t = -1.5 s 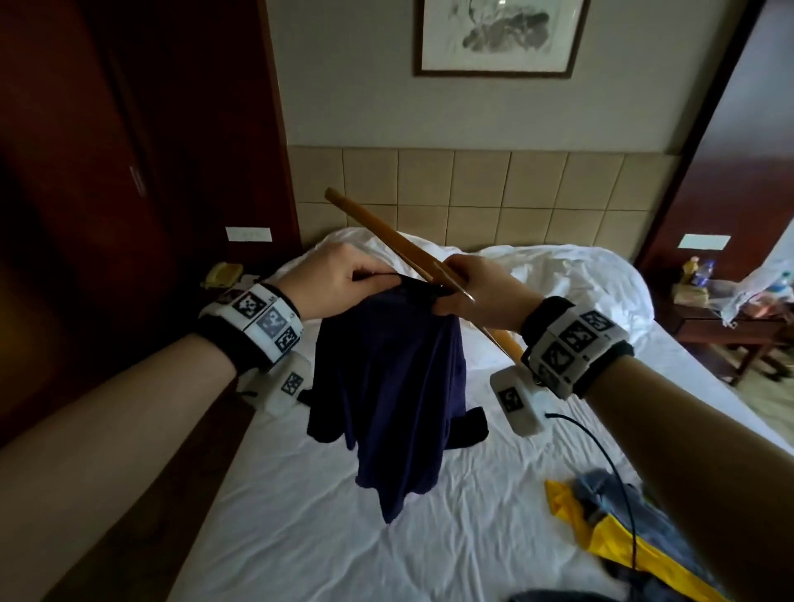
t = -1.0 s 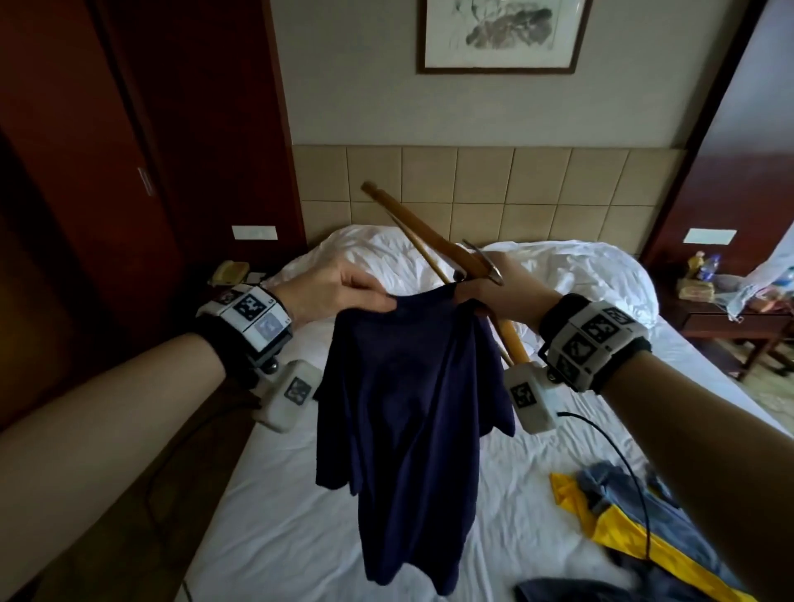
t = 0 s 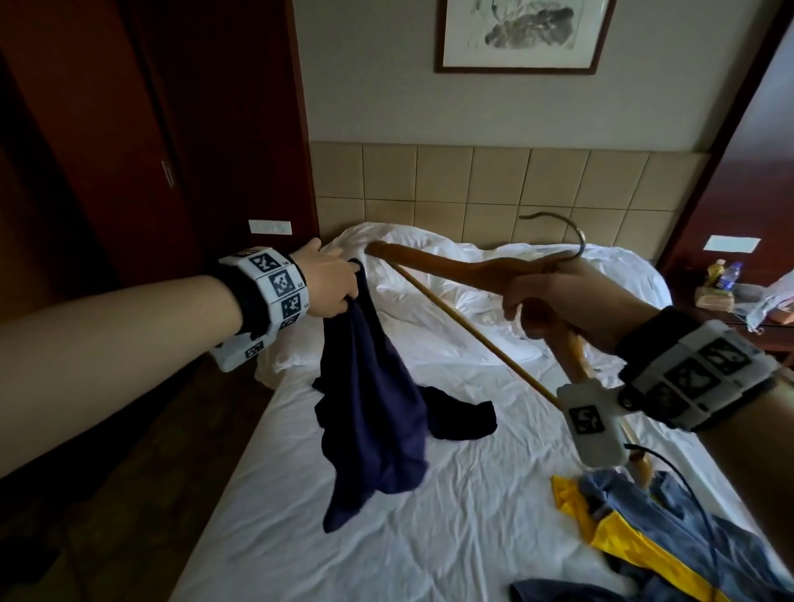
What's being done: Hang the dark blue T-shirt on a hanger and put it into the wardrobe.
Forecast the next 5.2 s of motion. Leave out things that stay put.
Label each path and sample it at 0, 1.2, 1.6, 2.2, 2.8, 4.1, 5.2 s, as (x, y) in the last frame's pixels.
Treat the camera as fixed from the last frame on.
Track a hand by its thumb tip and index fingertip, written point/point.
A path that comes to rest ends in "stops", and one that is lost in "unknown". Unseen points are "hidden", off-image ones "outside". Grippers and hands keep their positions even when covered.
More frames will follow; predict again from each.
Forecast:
dark blue T-shirt: (370, 403) (409, 415) (380, 418) (368, 394) (346, 398) (385, 407) (420, 398)
wooden hanger: (527, 276) (460, 299) (460, 279) (419, 221) (327, 251) (393, 250) (476, 250)
left hand: (347, 302)/(341, 308) (442, 327)/(459, 281) (438, 304)/(434, 276) (405, 258)/(375, 256) (319, 286)/(294, 294) (371, 286)/(344, 292) (273, 355)/(270, 347)
right hand: (507, 301)/(502, 307) (456, 328)/(437, 309) (482, 328)/(487, 332) (393, 411)/(405, 402) (473, 445)/(461, 412) (431, 306)/(440, 279) (447, 228)/(455, 260)

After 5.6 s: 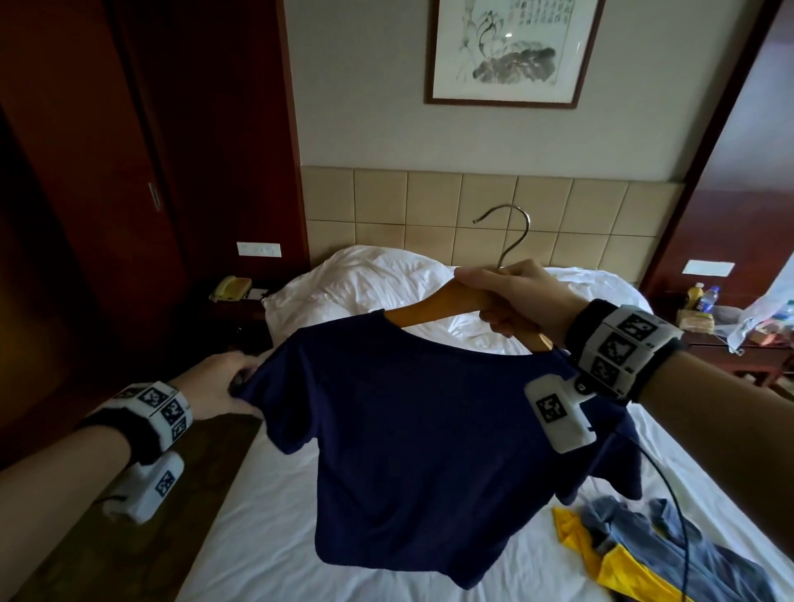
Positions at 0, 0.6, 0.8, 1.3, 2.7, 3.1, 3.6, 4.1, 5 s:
dark blue T-shirt: (422, 441) (417, 453) (396, 455) (395, 450) (410, 454) (399, 459) (406, 459) (165, 541) hidden
wooden hanger: (484, 289) (420, 276) (396, 275) (376, 271) (402, 273) (393, 278) (378, 284) (72, 349) hidden
left hand: (262, 408)/(270, 369) (411, 294)/(413, 268) (381, 298)/(391, 276) (373, 298)/(371, 274) (392, 298)/(389, 275) (398, 310)/(380, 273) (340, 330)/(318, 350) (12, 436)/outside unknown
right hand: (453, 271)/(463, 301) (410, 306)/(417, 303) (433, 341)/(446, 339) (478, 389)/(488, 385) (447, 346)/(467, 344) (447, 345)/(463, 349) (432, 344)/(453, 347) (180, 402)/(202, 404) unknown

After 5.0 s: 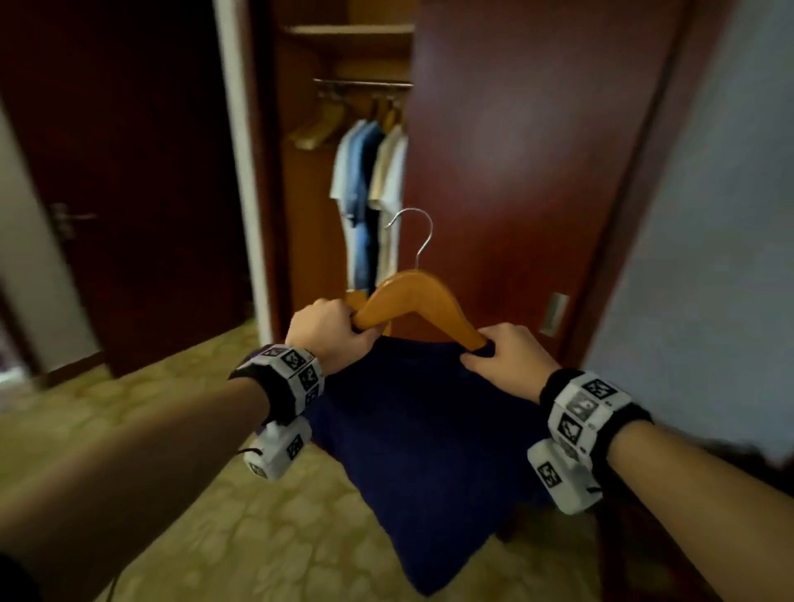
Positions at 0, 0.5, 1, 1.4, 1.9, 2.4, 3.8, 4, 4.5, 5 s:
dark blue T-shirt: (428, 453) (281, 327) (250, 281) (284, 230) (324, 189) (323, 143) (302, 153) stops
wooden hanger: (416, 290) (262, 217) (219, 187) (283, 162) (336, 138) (352, 98) (361, 106) stops
wooden hanger: hidden (334, 118) (334, 118) (334, 118) (334, 118) (334, 118) (331, 95) (331, 100) (336, 120) (348, 187)
left hand: (376, 319)/(340, 338) (245, 238)/(221, 258) (215, 205)/(200, 217) (266, 183)/(261, 169) (315, 160)/(314, 145) (327, 122)/(326, 105) (325, 128)/(323, 113) (321, 136)/(318, 120) (311, 141)/(308, 134) (344, 194)/(348, 185)
right hand: (455, 355)/(467, 364) (300, 253)/(309, 255) (274, 221)/(279, 224) (303, 191)/(306, 194) (341, 157)/(345, 163) (349, 114)/(349, 117) (322, 109)/(330, 122) (317, 118)/(326, 129) (324, 144)/(326, 147) (330, 212)/(334, 215)

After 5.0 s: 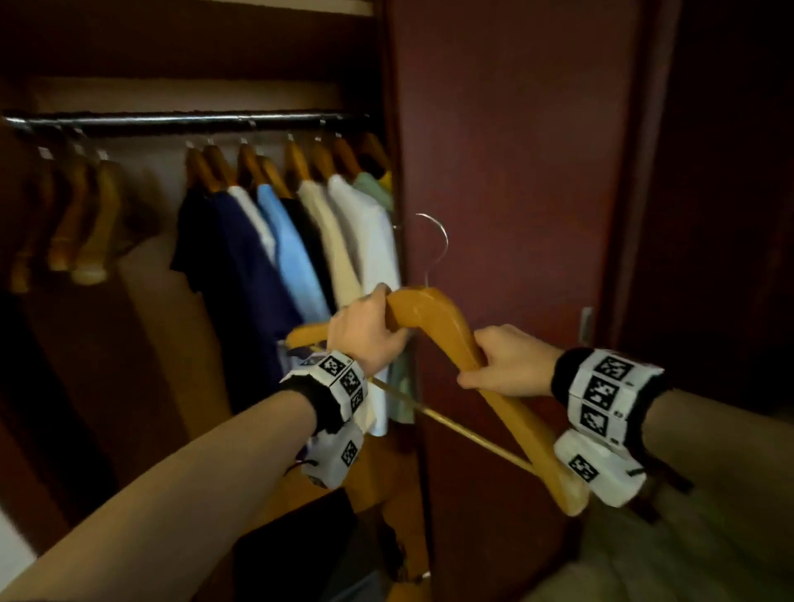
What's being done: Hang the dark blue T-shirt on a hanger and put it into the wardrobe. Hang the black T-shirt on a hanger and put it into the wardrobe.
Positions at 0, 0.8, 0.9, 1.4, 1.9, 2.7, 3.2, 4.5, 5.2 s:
wooden hanger: (426, 310) outside outside outside hidden hidden hidden hidden hidden
left hand: (427, 326)/(405, 306) outside outside outside unknown
right hand: (463, 378)/(484, 378) outside outside outside unknown

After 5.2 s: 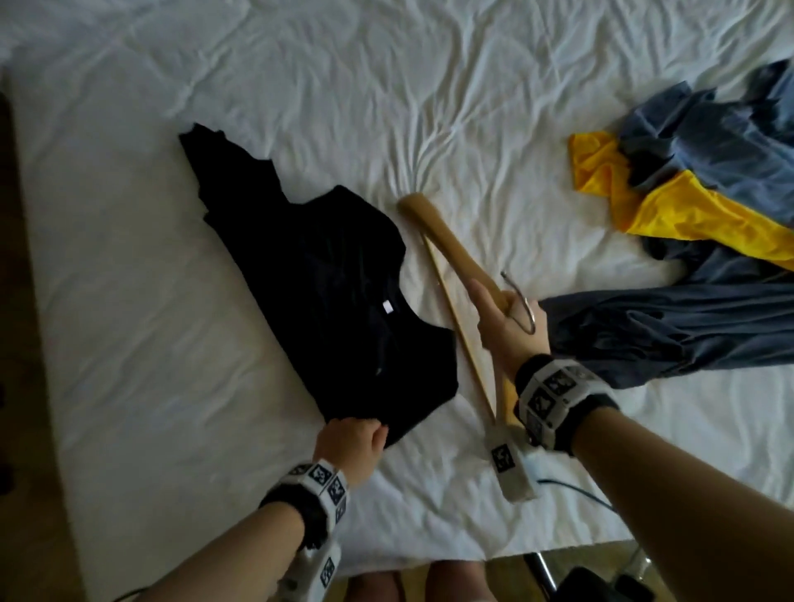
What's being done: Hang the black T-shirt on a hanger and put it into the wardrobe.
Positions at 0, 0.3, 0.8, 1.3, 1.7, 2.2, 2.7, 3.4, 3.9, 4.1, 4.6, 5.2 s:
wooden hanger: (494, 300) (484, 336) (460, 349) (437, 381) hidden hidden hidden hidden hidden hidden hidden hidden
black T-shirt: (333, 298) (333, 330) (341, 318) (290, 335) (273, 408) hidden hidden hidden hidden hidden hidden hidden
left hand: (384, 433)/(369, 455) (390, 424)/(398, 415) (430, 365)/(423, 375) (401, 421)/(404, 409) unknown
right hand: (468, 280)/(478, 321) (457, 332)/(471, 349) (430, 359)/(452, 349) (408, 414)/(433, 387) unknown

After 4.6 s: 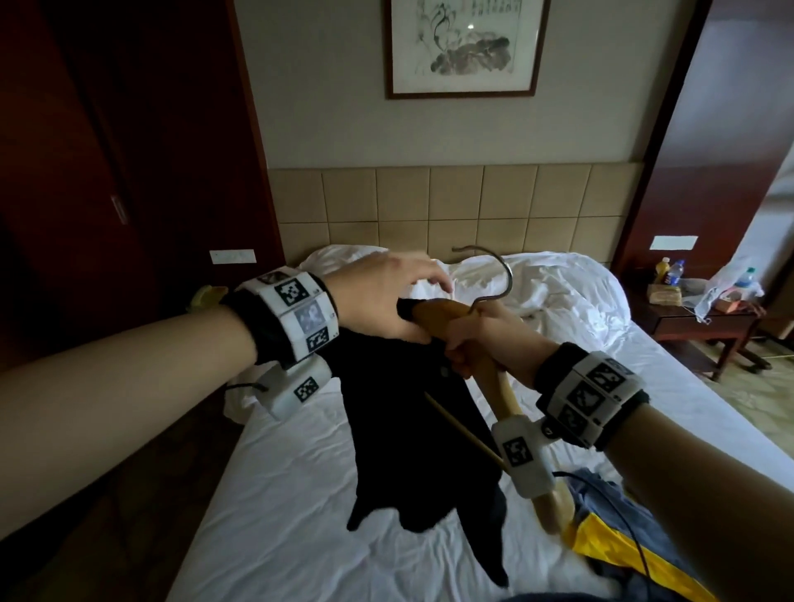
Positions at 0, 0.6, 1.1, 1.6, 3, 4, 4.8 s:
wooden hanger: (457, 323) (455, 306) (425, 238) (317, 281) (341, 320) (427, 231) (438, 230)
black T-shirt: (409, 434) (368, 457) (344, 415) (347, 446) (376, 440) (398, 409) (408, 403)
left hand: (435, 340)/(451, 301) (432, 323)/(422, 296) (407, 267)/(391, 239) (299, 327)/(311, 287) (323, 354)/(326, 319) (232, 361)/(234, 369) (268, 311)/(274, 273)
right hand: (449, 344)/(458, 352) (479, 367)/(482, 362) (406, 410)/(398, 389) (500, 389)/(487, 372) (484, 293)/(469, 305) (403, 229)/(432, 252) (414, 226)/(446, 260)

